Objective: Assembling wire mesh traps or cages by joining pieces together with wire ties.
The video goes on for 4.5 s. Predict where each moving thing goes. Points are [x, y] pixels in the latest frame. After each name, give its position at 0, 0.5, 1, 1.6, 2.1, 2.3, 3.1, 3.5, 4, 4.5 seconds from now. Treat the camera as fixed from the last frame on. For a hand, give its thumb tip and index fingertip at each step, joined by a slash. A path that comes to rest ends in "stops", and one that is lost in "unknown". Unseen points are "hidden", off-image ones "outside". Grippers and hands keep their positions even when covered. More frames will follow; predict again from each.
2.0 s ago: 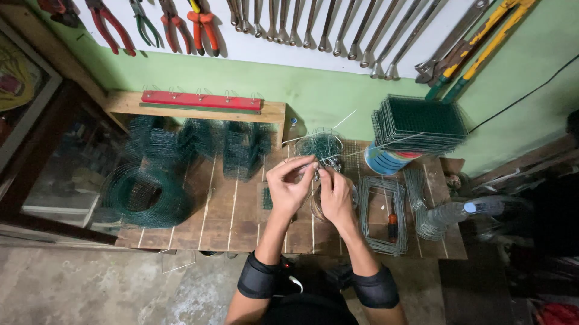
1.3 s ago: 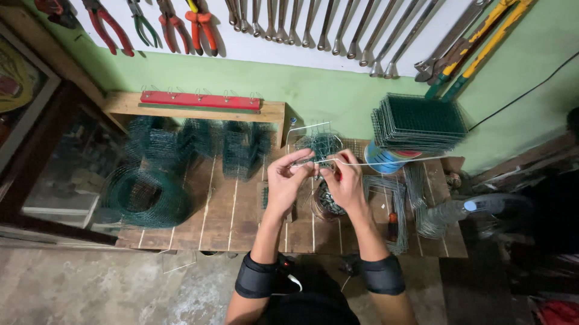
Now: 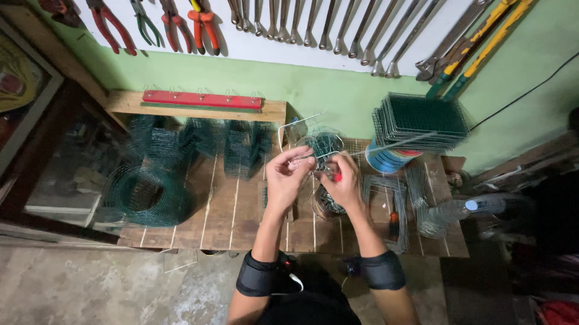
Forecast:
small wire mesh panel: [310, 146] [312, 152] [320, 146] [324, 136] [316, 136] [320, 138] [319, 143] stops
long bent silver wire: [322, 156] [325, 184] [333, 132] [307, 132] [299, 129] [301, 131] stops
small red-handled pliers: [333, 174] [344, 159] [370, 143] [344, 174] [331, 177] [334, 177] [328, 178] [331, 179] [341, 178] [338, 176]
left hand: [311, 161]/[307, 147] [302, 160]/[295, 150] [310, 160]/[307, 152] [311, 161]/[288, 148] [303, 160]/[287, 147] [303, 161]/[298, 150] [305, 165]/[290, 143] [308, 169]/[301, 149] [313, 169]/[310, 151] [308, 166]/[306, 156]
right hand: [317, 168]/[329, 163] [332, 161]/[334, 166] [357, 141]/[353, 133] [326, 165]/[329, 157] [318, 164]/[321, 157] [320, 166]/[319, 162] [318, 169]/[320, 162] [323, 168]/[324, 164] [325, 166]/[326, 163] [322, 167]/[329, 162]

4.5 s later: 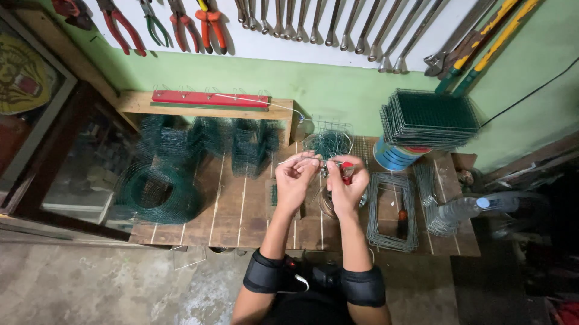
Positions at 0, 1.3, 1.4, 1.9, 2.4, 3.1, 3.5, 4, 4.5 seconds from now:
small wire mesh panel: [327, 141] [324, 142] [323, 146] [327, 146] [322, 146] [321, 146] [322, 148] stops
long bent silver wire: [311, 128] [311, 128] [313, 134] [314, 131] [311, 130] [311, 144] [312, 134] stops
small red-handled pliers: [346, 173] [351, 164] [351, 164] hidden hidden hidden hidden [338, 160] [338, 155]
left hand: [315, 163]/[313, 153] [290, 159]/[281, 147] [291, 164]/[284, 156] [307, 169]/[307, 150] [309, 167]/[307, 149] [311, 164]/[312, 155] [310, 168]/[309, 152] [311, 176]/[310, 154] [312, 176]/[311, 154]
right hand: [329, 164]/[336, 159] [332, 163]/[337, 147] [334, 165]/[338, 149] [332, 170]/[326, 165] [323, 175]/[321, 179] [322, 170]/[318, 181] [320, 170]/[325, 165] [321, 178]/[330, 161] [318, 178]/[329, 161]

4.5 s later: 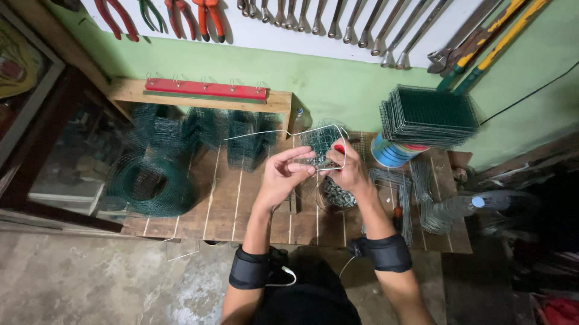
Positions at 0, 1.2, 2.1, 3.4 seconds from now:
small wire mesh panel: [318, 145] [318, 144] [318, 145] [358, 148]
long bent silver wire: [313, 130] [310, 127] [307, 130] [341, 133]
small red-handled pliers: [337, 151] [338, 148] [334, 173] hidden
left hand: [310, 172]/[310, 149] [311, 168]/[307, 140] [309, 168]/[301, 142] [370, 171]/[365, 154]
right hand: [316, 173]/[328, 156] [323, 173]/[326, 154] [323, 172]/[330, 159] [368, 209]/[372, 210]

